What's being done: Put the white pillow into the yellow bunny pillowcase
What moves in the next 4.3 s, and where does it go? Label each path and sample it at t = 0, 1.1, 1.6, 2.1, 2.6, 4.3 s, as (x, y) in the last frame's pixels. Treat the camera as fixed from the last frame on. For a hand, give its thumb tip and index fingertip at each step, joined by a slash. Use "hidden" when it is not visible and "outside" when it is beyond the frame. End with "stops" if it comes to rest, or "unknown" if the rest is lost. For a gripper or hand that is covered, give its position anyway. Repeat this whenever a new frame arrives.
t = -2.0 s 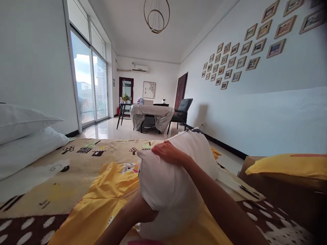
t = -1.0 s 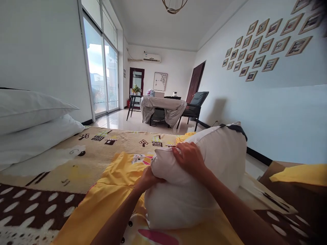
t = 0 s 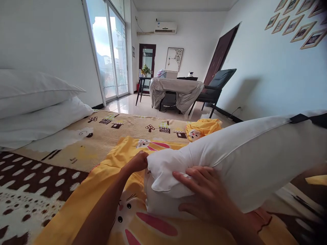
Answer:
white pillow: (232, 167) (235, 168) (237, 160) (234, 195) (229, 191) (235, 190)
left hand: (146, 164)/(144, 165) (150, 166)/(150, 168) (160, 161)/(158, 165) (154, 171)/(159, 170) (170, 178)/(169, 150) (154, 152)/(155, 153)
right hand: (179, 201)/(175, 174) (178, 186)/(164, 179) (203, 165)/(192, 165) (191, 163)/(190, 168) (183, 166)/(178, 168) (161, 197)/(157, 169)

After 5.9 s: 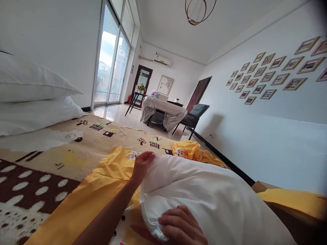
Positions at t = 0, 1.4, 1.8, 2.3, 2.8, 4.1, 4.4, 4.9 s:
white pillow: (209, 203) (222, 205) (230, 207) (233, 212) (231, 209) (223, 204) stops
left hand: (156, 156)/(154, 155) (168, 167)/(171, 166) (169, 170)/(171, 164) (175, 189)/(173, 179) (172, 188)/(173, 179) (167, 171)/(166, 173) (163, 174)/(163, 171) (157, 179)/(155, 182)
right hand: (169, 230)/(166, 229) (169, 169)/(169, 165) (180, 166)/(178, 169) (194, 166)/(191, 170) (202, 161)/(198, 164) (205, 163)/(204, 165) (201, 165)/(200, 168) (192, 166)/(191, 170)

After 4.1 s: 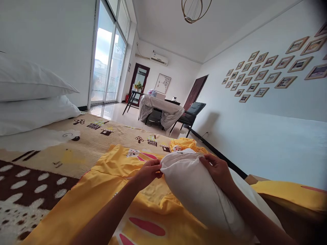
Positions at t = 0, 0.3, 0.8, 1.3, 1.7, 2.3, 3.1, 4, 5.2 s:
white pillow: (215, 194) (215, 196) (214, 195) (215, 195) (213, 194) (214, 197) (212, 198) (205, 184) (214, 192)
left hand: (164, 166)/(162, 168) (160, 169)/(160, 166) (154, 174)/(152, 177) (156, 178)/(155, 180) (152, 171)/(150, 173) (154, 167)/(151, 170) (171, 176)/(161, 150) (157, 165)/(156, 166) (169, 175)/(166, 180)
right hand: (199, 157)/(198, 160) (196, 159)/(194, 162) (187, 161)/(187, 164) (187, 159)/(186, 162) (187, 160)/(187, 163) (193, 161)/(193, 166) (177, 159)/(178, 165) (182, 194)/(178, 171) (172, 180)/(170, 178)

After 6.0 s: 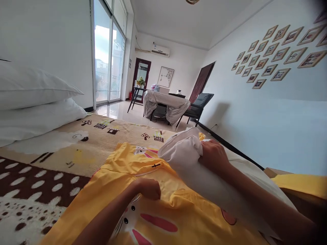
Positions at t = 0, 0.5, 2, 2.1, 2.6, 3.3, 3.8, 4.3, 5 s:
white pillow: (225, 180) (206, 180) (206, 179) (205, 180) (217, 185) (213, 181) (217, 179) (223, 184) (227, 188)
yellow bunny pillowcase: (148, 204) (134, 199) (138, 206) (139, 206) (146, 215) (159, 211) (162, 217) (172, 233) (163, 226)
left hand: (154, 198)/(160, 205) (141, 171)/(143, 171) (153, 158)/(154, 161) (152, 157)/(153, 160) (150, 162)/(151, 160) (150, 155)/(151, 156) (158, 183)/(160, 184) (163, 195)/(161, 196) (162, 191)/(164, 195)
right hand: (200, 151)/(200, 154) (170, 162)/(168, 164) (149, 171)/(148, 172) (150, 172)/(149, 173) (149, 183)/(149, 185) (151, 165)/(152, 160) (151, 160)/(152, 154) (151, 163)/(151, 162) (171, 197)/(162, 194)

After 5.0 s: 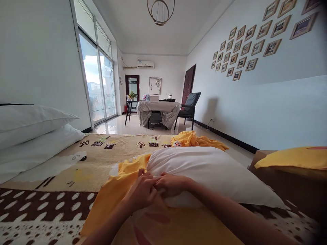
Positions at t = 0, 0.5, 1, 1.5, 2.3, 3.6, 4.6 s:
white pillow: (207, 176) (208, 181) (220, 186) (220, 187) (215, 182) (211, 188) (186, 159)
yellow bunny pillowcase: (148, 214) (123, 201) (128, 211) (132, 201) (156, 207) (140, 191) (144, 189)
left hand: (152, 189)/(154, 193) (152, 187)/(151, 192) (143, 158)/(146, 155) (157, 163)/(160, 160) (152, 153)/(154, 153) (172, 201)/(171, 203) (113, 192)/(115, 210)
right hand: (162, 194)/(155, 193) (159, 165)/(156, 157) (157, 177)/(153, 174) (160, 164)/(161, 162) (180, 170)/(169, 163) (153, 184)/(156, 184) (171, 174)/(169, 177)

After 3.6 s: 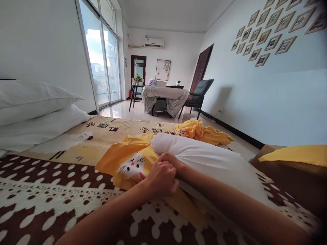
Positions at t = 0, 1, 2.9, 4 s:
white pillow: (215, 174) (193, 144) stops
yellow bunny pillowcase: (143, 170) (147, 168) (148, 153) (142, 150)
left hand: (173, 181)/(172, 182) (118, 168)/(119, 183) unknown
right hand: (155, 165)/(158, 166) (175, 158)/(172, 160) (145, 140)/(143, 142) (135, 145)/(141, 150)

